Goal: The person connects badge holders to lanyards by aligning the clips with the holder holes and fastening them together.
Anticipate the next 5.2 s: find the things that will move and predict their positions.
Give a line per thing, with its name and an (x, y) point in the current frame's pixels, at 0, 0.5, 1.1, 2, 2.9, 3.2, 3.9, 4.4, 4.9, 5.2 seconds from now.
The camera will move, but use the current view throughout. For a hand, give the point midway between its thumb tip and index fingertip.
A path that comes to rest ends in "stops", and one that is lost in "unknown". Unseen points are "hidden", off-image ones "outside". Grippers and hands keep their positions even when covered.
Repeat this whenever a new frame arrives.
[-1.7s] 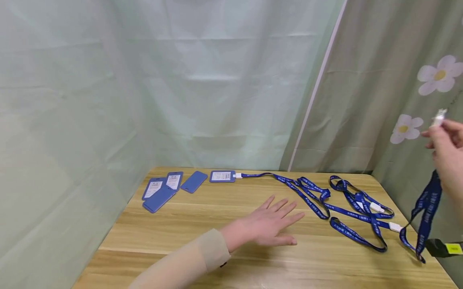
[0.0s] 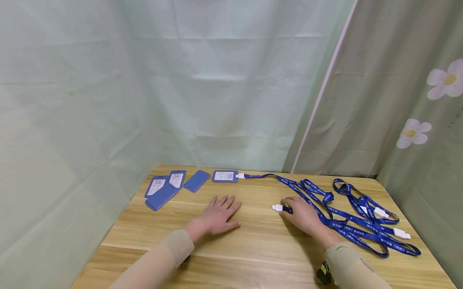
blue badge holder: (197, 181) (197, 181) (198, 179) (199, 181) (204, 191) (208, 193) (224, 201) (234, 204) (243, 208) (243, 207)
left hand: (233, 213) (205, 193) (197, 190) (196, 193) (200, 205) (202, 206) (214, 212) (220, 214) (229, 217) (229, 208)

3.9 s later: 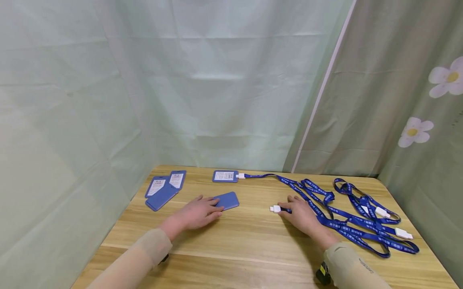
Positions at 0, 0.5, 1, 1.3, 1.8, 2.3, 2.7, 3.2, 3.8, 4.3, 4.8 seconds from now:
blue badge holder: (224, 201) (234, 205) (243, 208) (243, 208) (243, 208) (243, 208) (242, 207) (242, 206) (241, 205) (240, 211) (240, 210)
left hand: (214, 212) (220, 214) (229, 217) (229, 208) (229, 206) (229, 207) (228, 207) (226, 201) (223, 206) (224, 214) (244, 224)

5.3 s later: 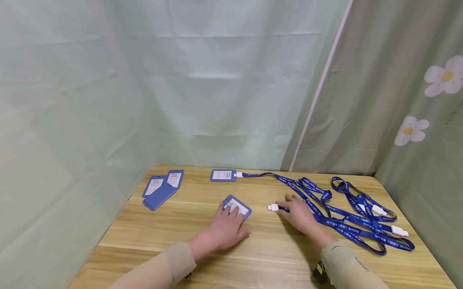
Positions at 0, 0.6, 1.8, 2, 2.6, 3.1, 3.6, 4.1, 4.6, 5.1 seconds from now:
blue badge holder: (237, 208) (234, 207) (229, 204) (228, 204) (225, 206) (229, 206) (230, 207) (230, 208) (232, 208) (239, 209)
blue lanyard with white clip: (345, 226) (345, 226) (345, 226) (345, 226) (346, 226) (345, 226) (345, 226) (340, 226) (339, 225) (335, 225)
left hand: (239, 223) (241, 222) (230, 217) (230, 216) (226, 218) (228, 219) (216, 206) (214, 206) (216, 207) (222, 208)

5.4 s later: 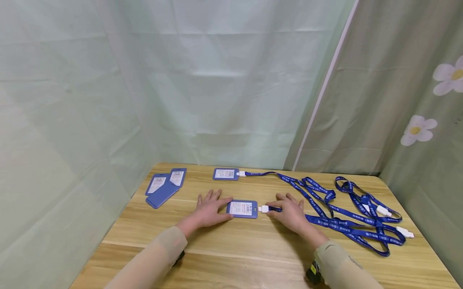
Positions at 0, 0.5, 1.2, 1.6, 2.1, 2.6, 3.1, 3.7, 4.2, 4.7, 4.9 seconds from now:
blue badge holder: (242, 209) (242, 209) (242, 209) (243, 209) (243, 209) (236, 207) (230, 206) (215, 197) (217, 198) (222, 190) (223, 187)
blue lanyard with white clip: (336, 225) (335, 225) (334, 224) (334, 224) (334, 224) (333, 224) (324, 221) (318, 215) (312, 212) (310, 202) (309, 198)
right hand: (260, 209) (258, 210) (257, 211) (257, 211) (257, 210) (256, 209) (266, 210) (275, 208) (280, 220) (282, 208) (282, 204)

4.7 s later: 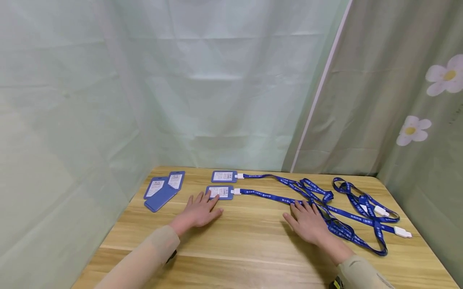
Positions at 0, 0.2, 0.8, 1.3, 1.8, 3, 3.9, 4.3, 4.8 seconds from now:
blue lanyard with white clip: (307, 203) (307, 200) (308, 196) (308, 192) (308, 193) (307, 202) stops

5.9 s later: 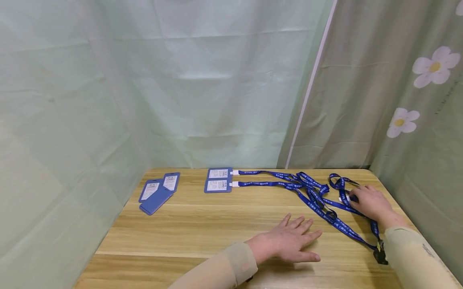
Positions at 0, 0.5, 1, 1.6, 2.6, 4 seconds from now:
blue lanyard with white clip: (375, 227) (375, 227) (374, 227) hidden (393, 205) (343, 232)
right hand: (343, 200) (345, 200) (365, 175) unknown

